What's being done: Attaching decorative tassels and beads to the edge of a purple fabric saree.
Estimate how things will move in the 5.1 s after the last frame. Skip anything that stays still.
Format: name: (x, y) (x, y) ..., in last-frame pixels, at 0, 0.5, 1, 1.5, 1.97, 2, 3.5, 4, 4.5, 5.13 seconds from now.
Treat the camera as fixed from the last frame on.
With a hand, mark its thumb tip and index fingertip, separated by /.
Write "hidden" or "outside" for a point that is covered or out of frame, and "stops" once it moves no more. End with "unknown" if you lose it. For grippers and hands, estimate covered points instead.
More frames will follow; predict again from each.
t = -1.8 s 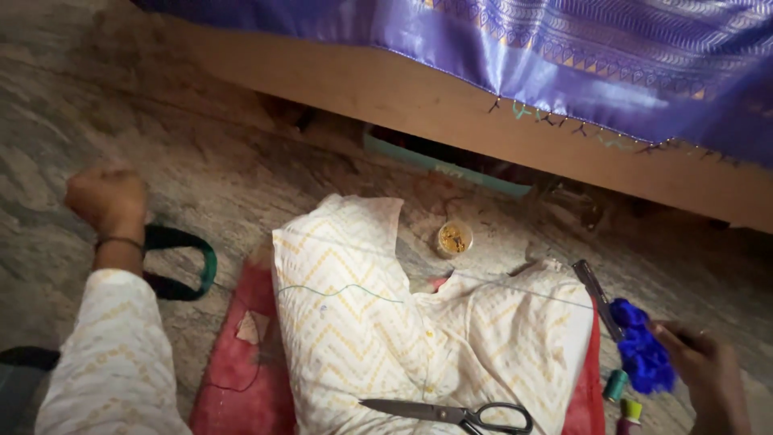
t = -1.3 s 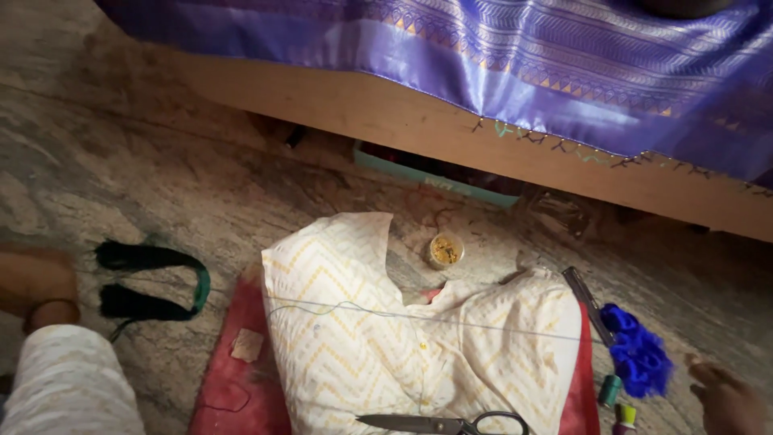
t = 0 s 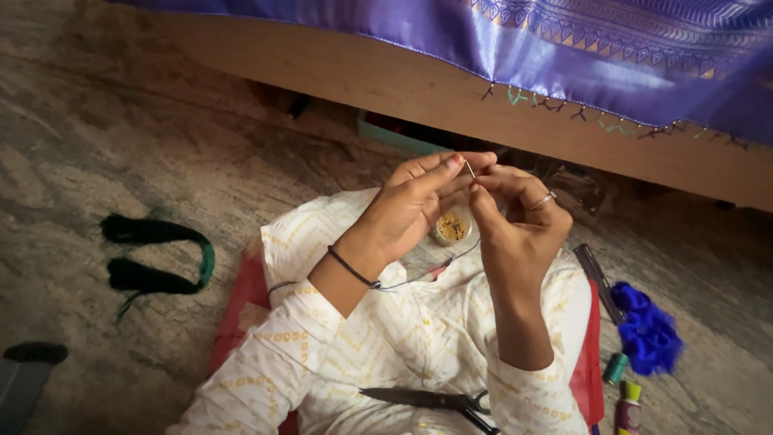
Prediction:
purple silk saree: (543, 48) (543, 48) (543, 48) (540, 13) (532, 22) (532, 22) (513, 5) (514, 7) (512, 4) outside
needle with purple thread: (470, 170) (470, 169) (481, 154) (528, 135) (512, 117) (512, 117) (470, 100) (468, 100) (470, 103) (553, 117)
left hand: (451, 159)/(479, 159) (455, 160)/(480, 160) (476, 161)/(476, 154) (500, 107)/(509, 109) (496, 111)/(502, 115) (494, 112)/(500, 117) (460, 82)/(461, 91) (461, 84)/(462, 95) (463, 85)/(468, 90) (457, 99)/(464, 97)
right hand: (480, 188)/(483, 181) (479, 189)/(482, 180) (493, 164)/(495, 153) (544, 141)/(548, 130) (534, 113)/(521, 113) (534, 115)/(521, 115) (478, 111)/(483, 102) (473, 110)/(476, 100) (479, 115)/(490, 109) (686, 215)/(681, 221)

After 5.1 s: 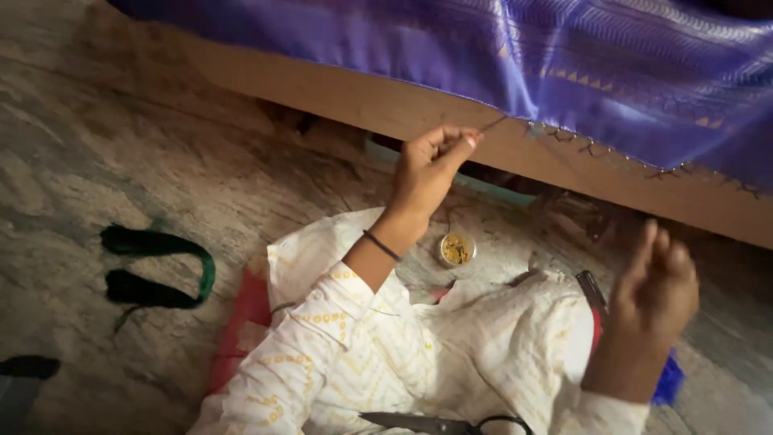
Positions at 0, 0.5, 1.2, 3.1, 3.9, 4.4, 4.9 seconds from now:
purple silk saree: (531, 60) (521, 83) (518, 72) (545, 96) (544, 115) (547, 114) (529, 103)
needle with purple thread: (556, 157) (497, 177) (527, 163) (503, 184) (485, 166) (490, 169) (495, 189)
left hand: (472, 138)/(478, 137) (468, 143)/(478, 145) (456, 142)/(468, 139) (477, 150)/(479, 150) (467, 202)/(463, 199) (475, 202)/(476, 200) (463, 182)/(463, 187)
right hand: (676, 251)/(672, 257) (675, 417)/(675, 418) (591, 212)/(590, 210) unknown

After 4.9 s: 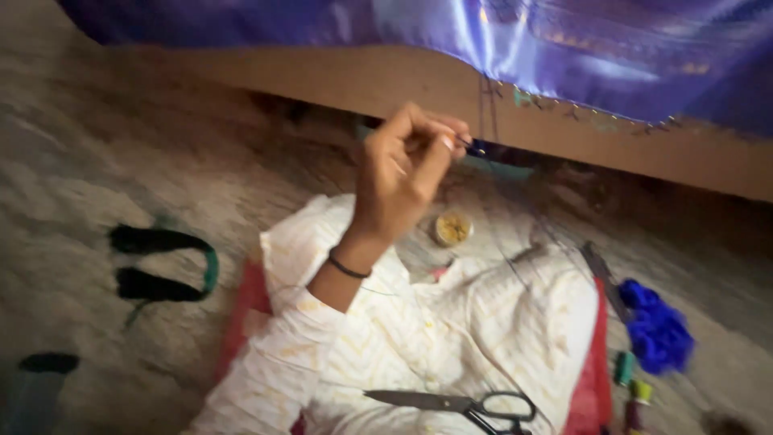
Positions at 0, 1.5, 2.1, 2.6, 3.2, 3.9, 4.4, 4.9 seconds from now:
purple silk saree: (519, 42) (527, 24) (527, 18) (536, 22) (543, 17) (536, 14) (521, 23) (522, 39)
needle with purple thread: (486, 145) (474, 148) (466, 117) (486, 97) (502, 96) (534, 76) (469, 123) (462, 117)
left hand: (450, 140)/(451, 146) (436, 134)/(436, 136) (452, 121)/(457, 123) (459, 105)/(455, 117) (511, 43)/(484, 103) (514, 72)/(515, 79) (456, 116)/(455, 112) (450, 113)/(443, 117)

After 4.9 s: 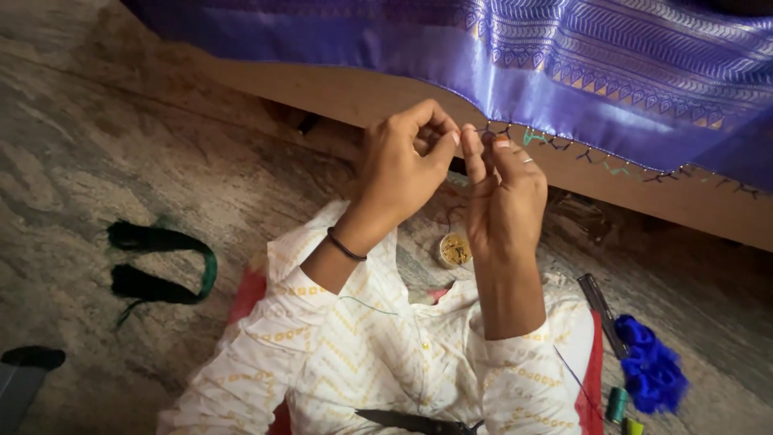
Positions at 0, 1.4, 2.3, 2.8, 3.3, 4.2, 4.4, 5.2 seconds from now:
black-handled scissors: (435, 427) (435, 427) (435, 427) (435, 427) outside (573, 308) (563, 247) (556, 270)
purple silk saree: (525, 66) (544, 57) (522, 71) (528, 66) (534, 75) (528, 76) (527, 72) (535, 87)
needle with purple thread: (465, 135) (520, 123) (471, 145) (466, 139) (530, 347) (529, 353) (530, 350) (545, 357)
left hand: (454, 130)/(447, 134) (515, 105)/(510, 106) (459, 142)/(458, 146) (460, 150)/(449, 131) (459, 127)/(460, 127) (439, 130)/(442, 132) (439, 132)/(443, 132) (438, 136)/(440, 137)
right hand: (504, 141)/(493, 143) (531, 136)/(540, 135) (507, 135)/(497, 139) (468, 230)/(472, 215) outside/(478, 434) (563, 328)/(584, 321) (554, 290)/(592, 272) (548, 319)/(583, 302)

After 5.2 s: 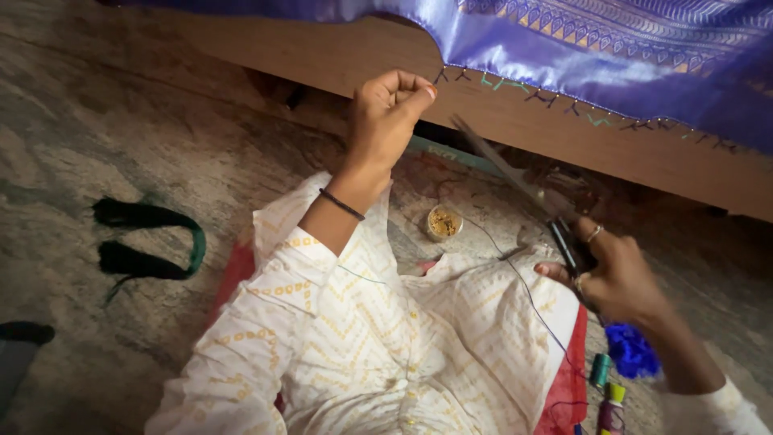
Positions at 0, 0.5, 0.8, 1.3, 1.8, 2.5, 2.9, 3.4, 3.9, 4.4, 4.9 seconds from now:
black-handled scissors: (543, 205) (488, 317) (426, 382) (422, 393) stops
purple silk saree: (519, 39) (519, 39) (532, 38) (536, 40) (536, 41) (538, 38) (539, 40) stops
left hand: (429, 92)/(432, 94) (410, 115)/(392, 136) (446, 75)/(448, 81) (469, 108)/(460, 94) (465, 78)/(463, 90) (472, 75)/(474, 86) (479, 114)/(467, 100) (468, 84)/(466, 85) (472, 87)/(473, 89) (494, 89)/(494, 93) (497, 126)/(488, 118)
right hand: (536, 271)/(568, 256) (494, 357)/(505, 331) (457, 432)/(459, 392) (468, 432)/(455, 389) (466, 432)/(452, 394) (467, 432)/(453, 389) (465, 430)/(453, 394) (463, 431)/(451, 397) (463, 431)/(451, 398) (464, 430)/(447, 398) (471, 428)/(447, 396)

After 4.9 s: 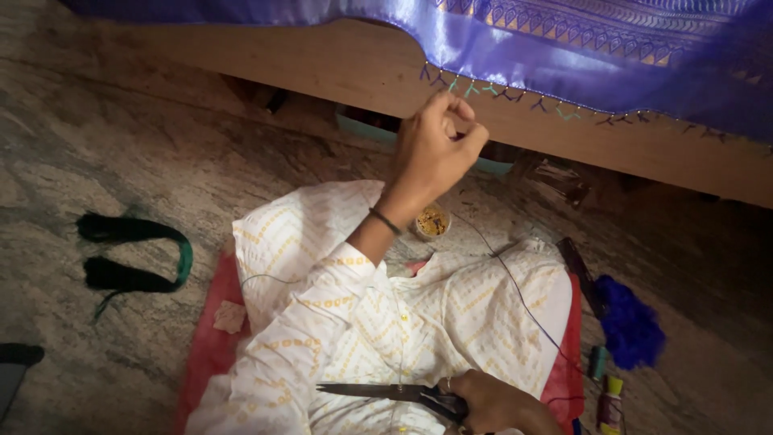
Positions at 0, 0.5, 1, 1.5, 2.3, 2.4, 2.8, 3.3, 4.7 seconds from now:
needle with purple thread: (519, 295) (519, 295) (519, 295) (519, 295) (517, 294) (517, 295) (517, 267) (470, 257) (377, 232)
left hand: (475, 125)/(466, 117) (483, 90)/(475, 104) (484, 115)/(465, 128) (478, 97)/(482, 100) (515, 98)/(505, 107) (515, 102)/(509, 107) (490, 119)/(484, 121) (362, 179)/(349, 177) (109, 158)/(103, 159)
right hand: (465, 430)/(439, 398) (460, 433)/(441, 403) outside/(445, 405) (457, 433)/(440, 401) (521, 314)/(533, 300) (521, 313)/(529, 306) (559, 292)/(560, 288) (482, 292)/(495, 281) (658, 316)/(651, 316)

